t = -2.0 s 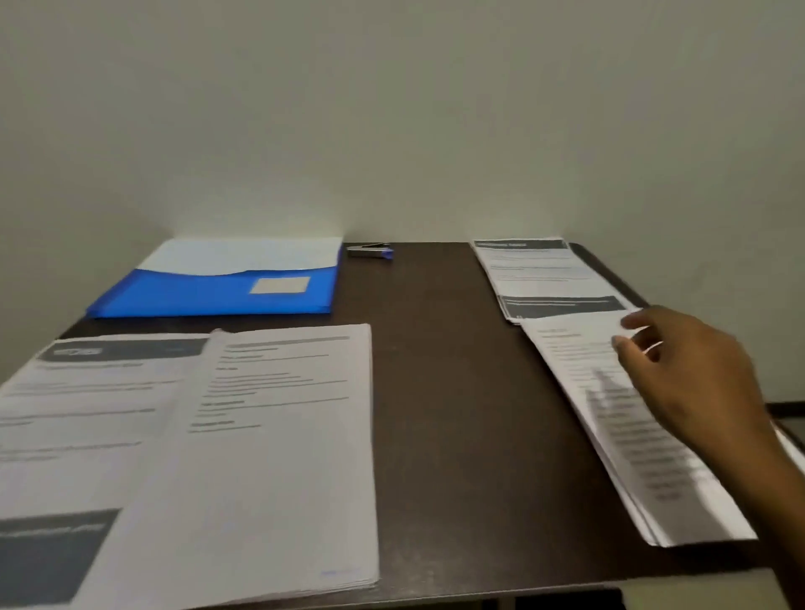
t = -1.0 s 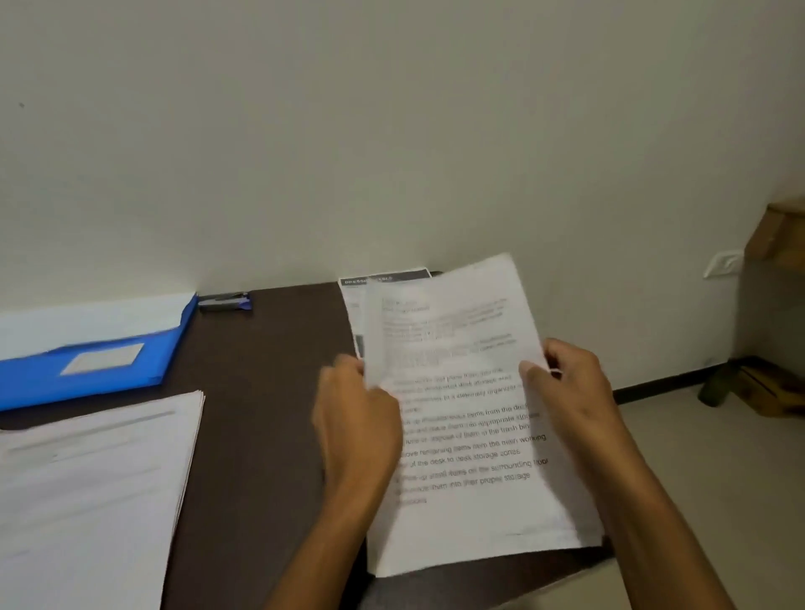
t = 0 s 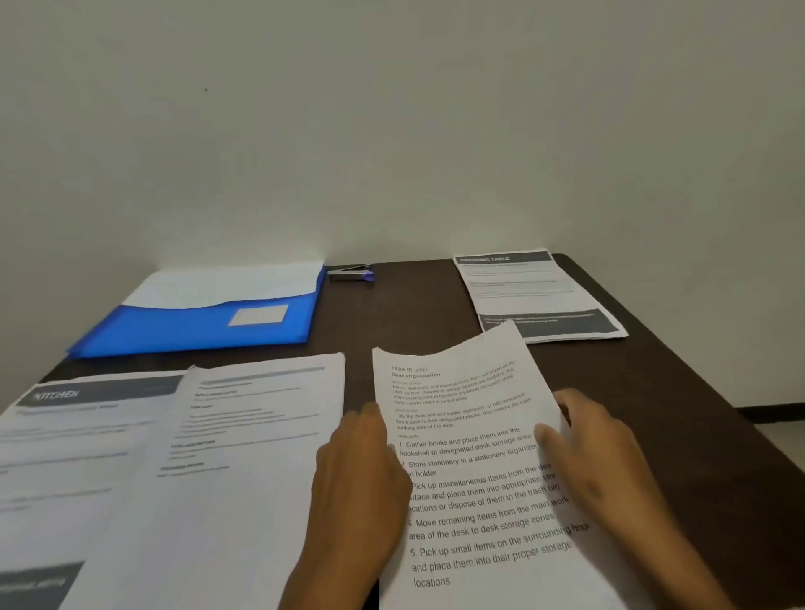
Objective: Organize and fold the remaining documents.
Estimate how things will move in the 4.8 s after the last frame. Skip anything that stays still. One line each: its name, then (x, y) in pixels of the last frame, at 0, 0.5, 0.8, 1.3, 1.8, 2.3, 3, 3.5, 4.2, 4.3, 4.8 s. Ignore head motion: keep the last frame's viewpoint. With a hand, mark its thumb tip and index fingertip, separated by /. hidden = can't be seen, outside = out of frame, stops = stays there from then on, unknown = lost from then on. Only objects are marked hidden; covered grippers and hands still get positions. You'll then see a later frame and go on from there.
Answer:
Desk Organization paper stack: (484, 472) (442, 465) (428, 449) stops
Dressing Table sheet: (531, 296) (531, 296) (531, 296) (531, 296) (554, 287) (584, 217) (597, 218) (532, 264) (502, 252) stops
left hand: (388, 429)/(397, 436) (347, 416)/(349, 423) (354, 409)/(345, 422) (434, 326)/(419, 330) (482, 293)/(478, 292) (490, 274)/(482, 263) (501, 272)/(527, 261) (453, 282)/(472, 282) (430, 282)/(447, 270) stops
right hand: (544, 424)/(540, 411) (505, 415)/(496, 380) (513, 408)/(514, 383) (614, 316)/(613, 310) (593, 303)/(597, 310) (622, 268)/(624, 267) (626, 257)/(625, 252) (567, 283)/(560, 279) (553, 289)/(547, 281) (553, 288)/(545, 281) (561, 286)/(556, 279)

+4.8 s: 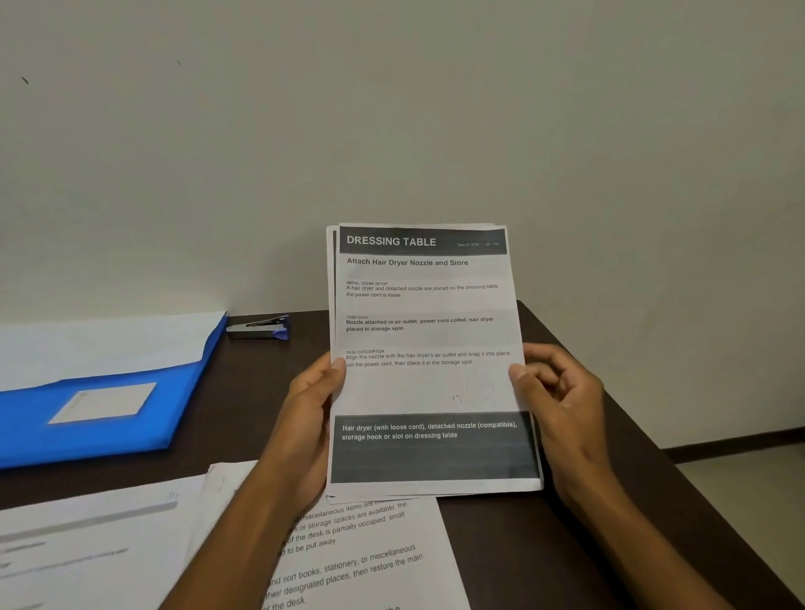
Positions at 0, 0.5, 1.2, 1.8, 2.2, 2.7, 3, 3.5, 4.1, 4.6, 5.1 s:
Dressing Table sheet: (430, 356) (436, 354) (625, 324) (536, 325) (518, 332) (528, 328) hidden hidden hidden hidden hidden
laundry instruction sheet: hidden hidden (409, 338) (426, 345) (419, 352) (423, 346) (435, 357) (435, 361) (587, 285) (571, 323) hidden
blinkit printed sheet: hidden hidden hidden hidden hidden hidden hidden hidden (401, 355) (420, 355) (432, 370)
left hand: (345, 361)/(366, 341) (344, 360)/(367, 342) (328, 360)/(347, 338) (337, 361)/(357, 341) (334, 357)/(348, 332) (341, 356)/(356, 329) (349, 359)/(367, 335) (346, 361)/(364, 340) (336, 361)/(354, 350) (338, 360)/(357, 346) (351, 363)/(373, 350)
right hand: (518, 365)/(511, 356) (527, 364)/(516, 352) (668, 379)/(671, 369) (551, 352)/(541, 347) (539, 355)/(528, 348) (538, 356)/(526, 351) (522, 359)/(511, 351) (514, 365)/(509, 363) (613, 355)/(595, 360) (592, 361)/(578, 353) (536, 356)/(513, 346)

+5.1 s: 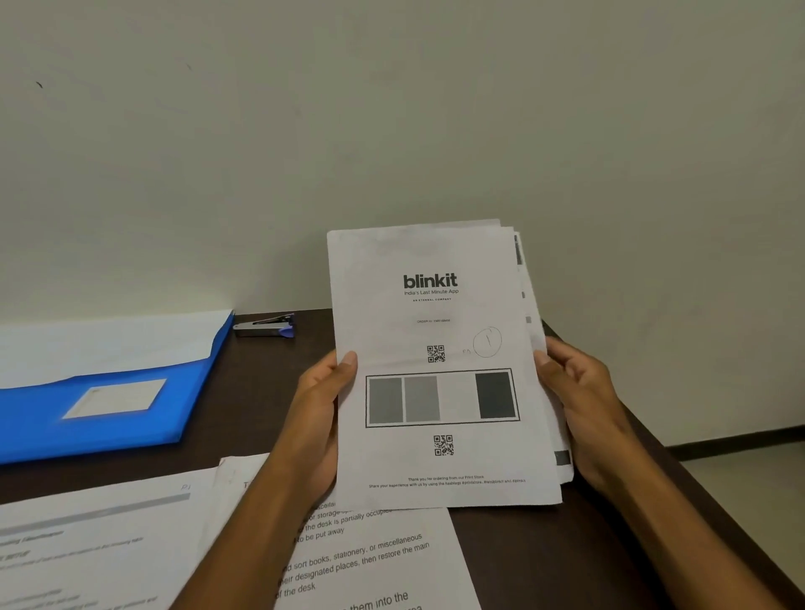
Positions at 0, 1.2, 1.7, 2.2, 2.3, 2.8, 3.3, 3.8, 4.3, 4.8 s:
blinkit printed sheet: (436, 365) (537, 320) (429, 378) (420, 368) (420, 366) (417, 363) (420, 373) (422, 380) (391, 356) (384, 352)
1573 onion peeling instruction sheet: hidden (417, 397) (458, 351) (503, 301) (506, 294) (497, 291) (499, 295) (510, 316) (621, 329) (551, 341)
left hand: (357, 358)/(378, 345) (359, 369)/(386, 354) (374, 366)/(379, 361) (364, 363)/(371, 349) (362, 363)/(372, 347) (359, 360)/(365, 341) (364, 363)/(374, 347) (366, 374)/(368, 348) (339, 365)/(344, 336) (341, 362)/(345, 332)
right hand: (538, 350)/(515, 341) (586, 340)/(571, 332) (512, 350)/(482, 359) (524, 337)/(506, 361) (531, 333)/(513, 363) (500, 361)/(501, 340) (511, 355)/(524, 325) (533, 344)/(544, 318) (689, 365)/(677, 356) (606, 347)/(593, 350)

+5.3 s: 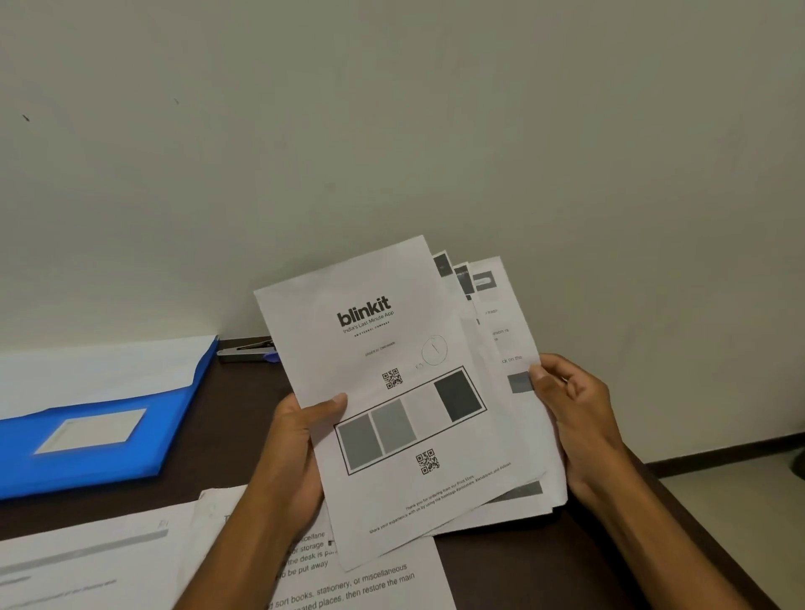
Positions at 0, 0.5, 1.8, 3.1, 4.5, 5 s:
blinkit printed sheet: (400, 400) (394, 399) (406, 403) (329, 433) (424, 426) (441, 347)
left hand: (347, 398)/(352, 372) (326, 389)/(345, 372) (341, 384)/(353, 371) (333, 375)/(326, 403) (358, 385)/(360, 361) (372, 346)/(379, 328)
right hand: (534, 367)/(522, 363) (519, 367)/(501, 366) (504, 371)/(493, 359) (663, 389)/(654, 379) (483, 397)/(481, 373) (526, 355)/(518, 345)

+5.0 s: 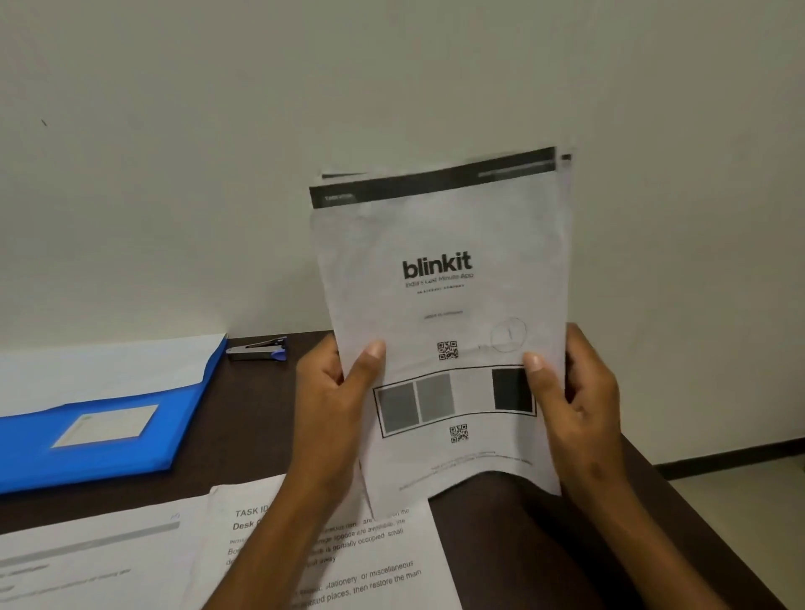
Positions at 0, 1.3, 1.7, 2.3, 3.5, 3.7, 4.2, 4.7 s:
laundry instruction sheet: hidden hidden hidden hidden hidden (573, 413) (543, 433) (539, 447)
blinkit printed sheet: (447, 346) (557, 429) (529, 487) (519, 474) (515, 464) (492, 470) (468, 469) (462, 466)
left hand: (378, 344)/(385, 326) (469, 401)/(481, 402) (454, 458)/(418, 366) (439, 450)/(465, 419) (428, 449)/(454, 432) (427, 448)/(455, 433) (430, 427)/(454, 424) (423, 424)/(435, 414)
right hand: (531, 354)/(523, 344) (634, 406)/(620, 404) (599, 444)/(593, 432) (608, 448)/(625, 440) (620, 434)/(608, 442) (642, 435)/(564, 445) (497, 553)/(481, 471) (588, 450)/(590, 413)

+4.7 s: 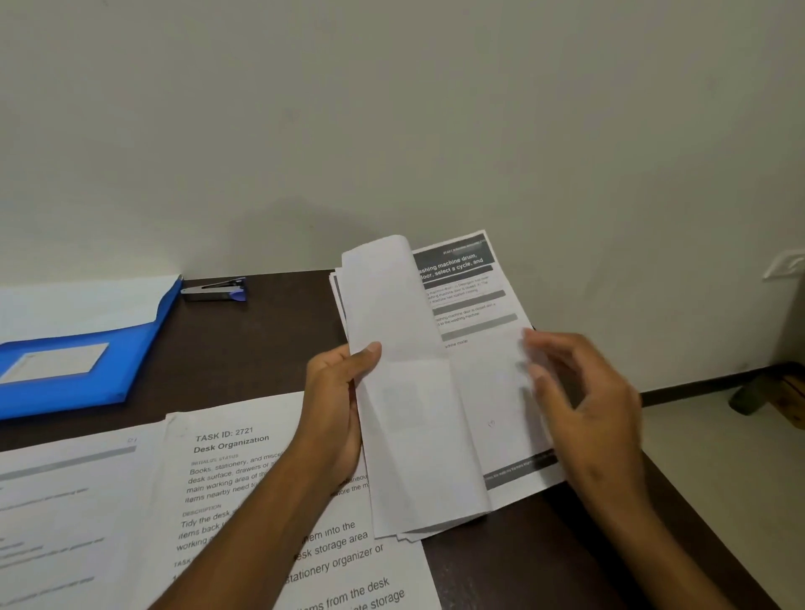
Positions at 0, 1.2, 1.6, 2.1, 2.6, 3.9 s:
blinkit printed sheet: (413, 390) (418, 386) (407, 417) (405, 406) stops
1573 onion peeling instruction sheet: hidden hidden (490, 354) (477, 352) (508, 363) (494, 364)
left hand: (376, 352)/(389, 344) (393, 348)/(395, 351) (385, 337)/(400, 360) (388, 350)/(391, 336) stops
right hand: (525, 369)/(530, 338) (550, 379)/(569, 357) (449, 422)/(460, 406) (543, 365)/(525, 353) (573, 357)/(548, 374) (763, 373)/(763, 361)

